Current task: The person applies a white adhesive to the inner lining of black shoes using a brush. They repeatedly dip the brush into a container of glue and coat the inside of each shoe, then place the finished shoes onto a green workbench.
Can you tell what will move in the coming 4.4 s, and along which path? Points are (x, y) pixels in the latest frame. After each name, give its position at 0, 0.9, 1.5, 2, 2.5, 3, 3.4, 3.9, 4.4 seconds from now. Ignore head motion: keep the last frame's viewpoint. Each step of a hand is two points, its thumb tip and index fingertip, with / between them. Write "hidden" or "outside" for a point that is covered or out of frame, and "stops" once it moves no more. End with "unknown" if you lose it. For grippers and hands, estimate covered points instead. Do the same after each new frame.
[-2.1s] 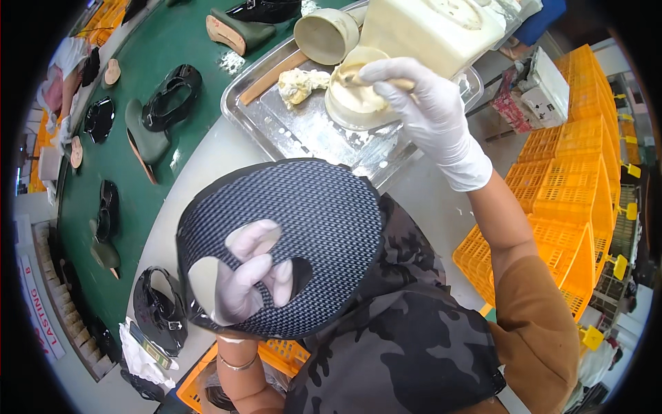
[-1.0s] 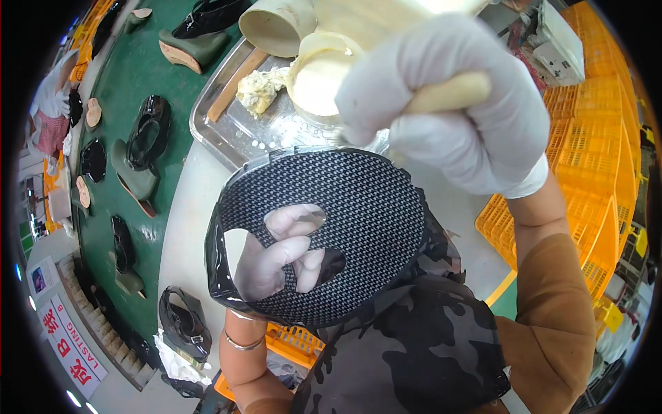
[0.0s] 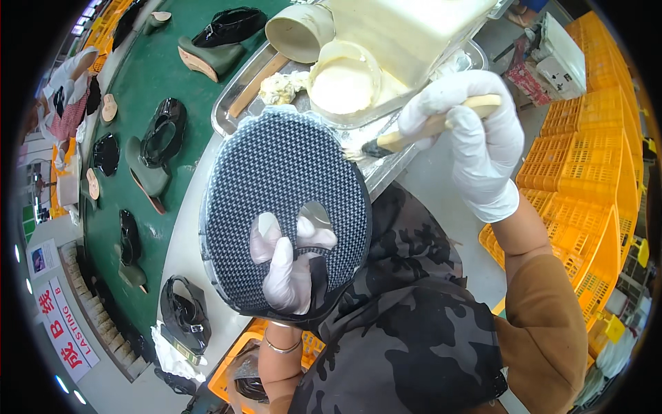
wooden glue brush: (419, 128) (398, 162) (383, 158) (398, 241) (382, 176) (383, 94) (382, 101) stops
black patent shoe upper: (286, 212) (259, 210) (252, 216) (242, 247) (249, 250) (228, 191) (235, 193) (242, 125) outside
left hand: (282, 246)/(263, 211) (268, 237)/(232, 229) (270, 230)/(243, 184) (251, 249)/(225, 217) (230, 252)/(199, 224) (238, 211)/(207, 198) (252, 218)/(213, 205) (270, 183)/(241, 166) (234, 136)/(222, 125)
right hand: (463, 105)/(439, 88) (401, 120)/(404, 92) (367, 153)/(377, 113) (426, 234)/(426, 172) (379, 168)/(393, 134) (408, 96)/(412, 81) (396, 191)/(381, 182) (342, 103)/(311, 123) outside

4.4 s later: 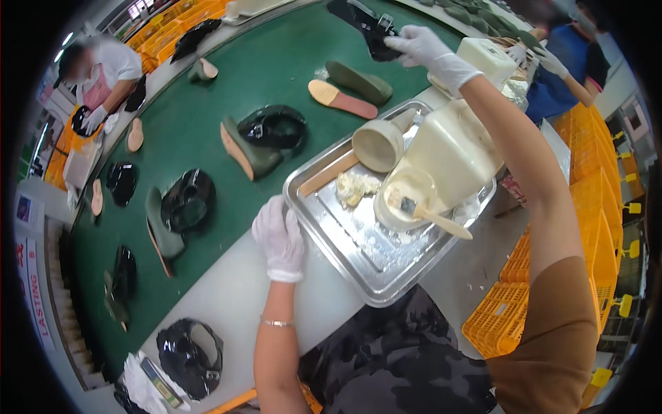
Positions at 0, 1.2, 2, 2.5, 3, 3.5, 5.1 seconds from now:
wooden glue brush: (432, 217) hidden (435, 189) (434, 204) (421, 201) (441, 207) (466, 215)
black patent shoe upper: (367, 25) (378, 89) stops
black patent shoe upper: (190, 357) (190, 357) (194, 356) (205, 331) (317, 303) (380, 310) (354, 272)
left hand: (292, 213)/(282, 199) (289, 209)/(284, 194) (205, 342)/(190, 336) (214, 358)/(197, 337) (302, 324)/(295, 307) (352, 307)/(371, 294) (353, 303)/(329, 265)
right hand: (386, 40)/(395, 46) (365, 255)/(350, 244) (452, 209)/(450, 190) (443, 215)/(441, 204) (426, 210)/(423, 200) (447, 213)/(441, 208) (509, 205)/(490, 192)

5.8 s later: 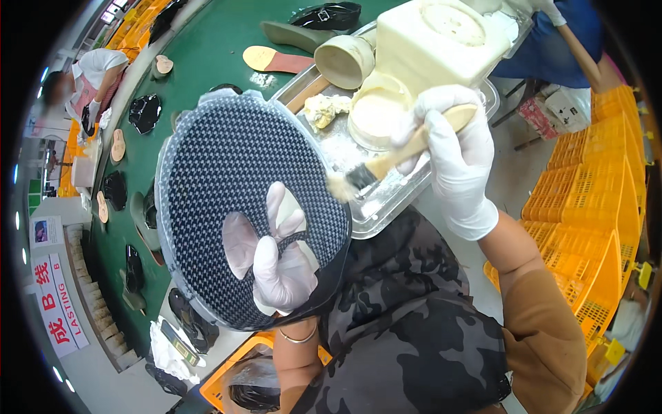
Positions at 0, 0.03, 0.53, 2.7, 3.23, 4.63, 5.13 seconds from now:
wooden glue brush: (405, 151) (404, 159) (399, 194) (408, 146) stops
black patent shoe upper: (253, 210) (253, 211) (277, 232) (233, 220) (252, 223) outside outside
left hand: (271, 249)/(236, 207) (270, 248)/(235, 207) (289, 257)/(282, 218) (232, 247)/(208, 222) (246, 265)/(224, 231) (265, 131)/(257, 122) (273, 137)/(259, 126)
right hand: (432, 111)/(427, 98) (427, 119)/(422, 105) (396, 157)/(389, 138) (435, 144)/(431, 135) (394, 250)/(374, 244) outside outside

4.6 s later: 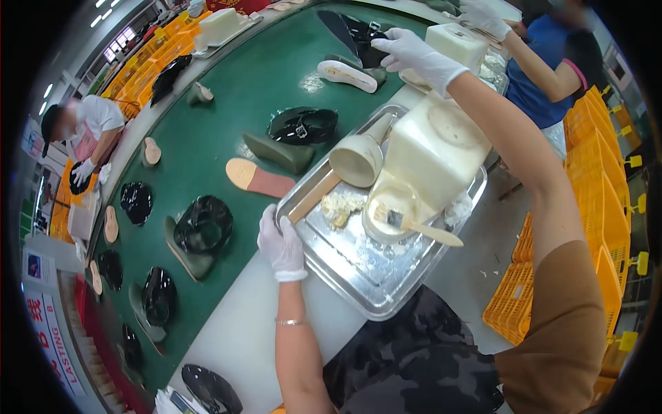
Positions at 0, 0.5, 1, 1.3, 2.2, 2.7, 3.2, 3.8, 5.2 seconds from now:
black patent shoe upper: (354, 36) (362, 47) (360, 60) (357, 62) (348, 69) stops
tan and red insole: (260, 179) (260, 179) (260, 179) (260, 179) (246, 178) (254, 172) (240, 194) stops
left hand: (283, 217)/(274, 208) (291, 223)/(277, 213) (294, 225)/(279, 213) (297, 218)/(283, 206) (306, 206)/(292, 201) (306, 205)/(289, 197) (297, 208)/(285, 198) (287, 215)/(276, 205) (302, 211)/(287, 200)
right hand: (371, 41)/(378, 44) (373, 48)/(380, 44) (374, 53)/(375, 48) (326, 71)/(325, 71) (274, 193)/(279, 186) (273, 177)/(277, 173) (327, 111)/(333, 108) (351, 114)/(353, 109) (383, 117)/(388, 115)

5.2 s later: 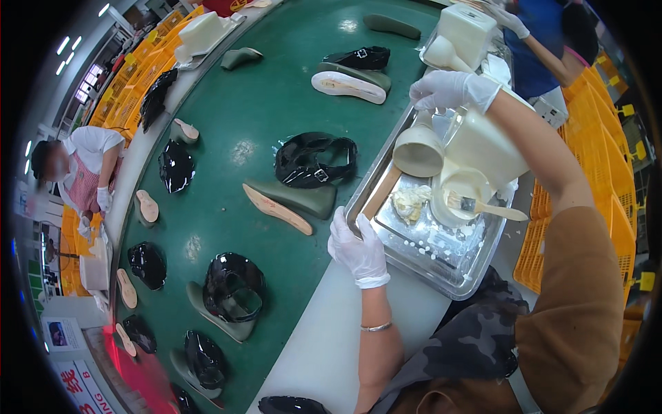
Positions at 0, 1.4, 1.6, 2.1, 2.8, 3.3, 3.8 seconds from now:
crumpled white cloth: (504, 193) (547, 145) (501, 68) (256, 164) (288, 138) (344, 132) (232, 160)
left hand: (361, 217)/(341, 208) (361, 209)/(343, 203) (364, 208)/(344, 201) (377, 206)/(352, 194) (381, 203)/(356, 192) (383, 196)/(360, 188) (386, 193)/(364, 185)
right hand: (420, 106)/(421, 103) (550, 139)/(548, 129) (510, 66)/(499, 52) (262, 166)/(261, 161) (298, 135)/(296, 138) (356, 125)/(352, 132) (237, 157)/(239, 158)

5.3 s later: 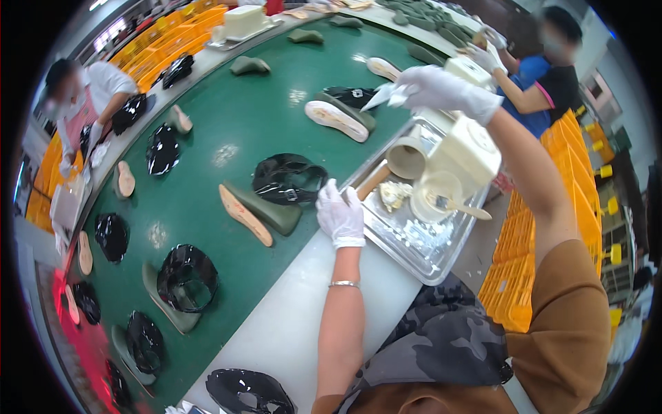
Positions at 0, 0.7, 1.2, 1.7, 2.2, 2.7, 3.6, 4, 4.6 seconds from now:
crumpled white cloth: (389, 96) (498, 190) (486, 204) (497, 214) (490, 201) stops
left hand: (350, 190)/(332, 181) (351, 188)/(331, 186) (337, 185)/(324, 181) (326, 216)/(320, 209) (331, 224)/(326, 217) (345, 228)/(340, 220) stops
right hand: (405, 102)/(399, 88) (486, 187)/(487, 183) (477, 197)/(479, 184) (471, 206)/(474, 191) (473, 191)/(477, 185) (485, 220)/(488, 230) (407, 293)/(406, 295) (406, 295)/(404, 298) (406, 301)/(416, 300)

